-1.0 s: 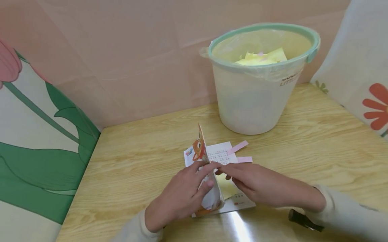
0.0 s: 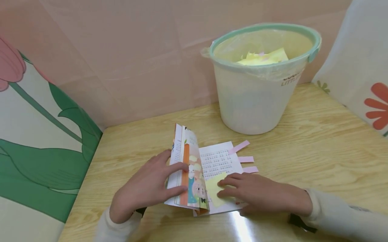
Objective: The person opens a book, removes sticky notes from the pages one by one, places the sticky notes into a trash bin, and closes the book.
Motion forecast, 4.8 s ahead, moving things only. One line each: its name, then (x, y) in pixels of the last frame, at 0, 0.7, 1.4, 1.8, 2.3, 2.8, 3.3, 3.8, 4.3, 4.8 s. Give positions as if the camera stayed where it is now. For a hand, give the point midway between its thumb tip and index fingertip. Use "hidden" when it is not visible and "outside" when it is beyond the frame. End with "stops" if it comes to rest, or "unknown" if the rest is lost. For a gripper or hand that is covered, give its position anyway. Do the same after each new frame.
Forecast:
children's picture book: (203, 177) (197, 178) (195, 180) stops
yellow square sticky note: (219, 190) (219, 190) (219, 190) (219, 190) (219, 190) (219, 190) (219, 190) (217, 190) (215, 187) (215, 183)
left hand: (198, 180) (176, 182) (179, 185) (183, 188) (201, 186) (207, 173) (210, 174) stops
right hand: (237, 203) (237, 201) (236, 200) (237, 201) (236, 202) (234, 201) (231, 192) (233, 190) (236, 191) (237, 184)

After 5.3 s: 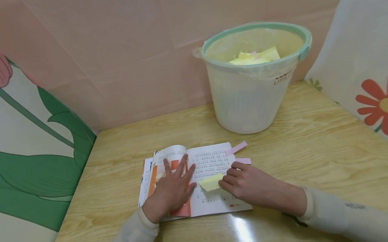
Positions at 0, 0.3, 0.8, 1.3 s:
yellow square sticky note: (212, 182) (213, 180) (214, 175) (216, 165)
right hand: (235, 181) (237, 180) (241, 174) (246, 162)

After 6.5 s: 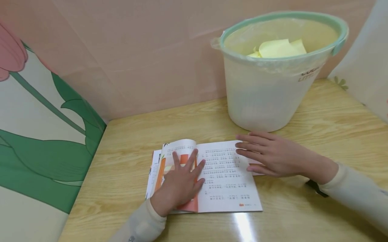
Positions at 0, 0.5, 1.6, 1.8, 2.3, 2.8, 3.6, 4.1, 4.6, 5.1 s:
right hand: (251, 160) (245, 161) (243, 167) (246, 163) (254, 157) (256, 157) (258, 156) (262, 156) (258, 155) (258, 153)

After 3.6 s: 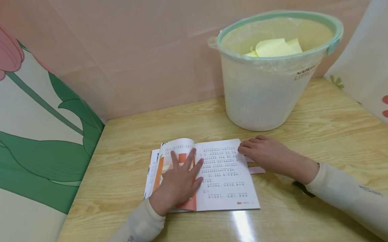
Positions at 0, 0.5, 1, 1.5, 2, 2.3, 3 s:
pink sticky tab: (247, 158) (249, 161) (252, 163) (247, 155) (246, 151) (247, 149) hidden
right hand: (256, 155) (260, 154) (256, 153) (255, 152) (252, 145) (251, 142) unknown

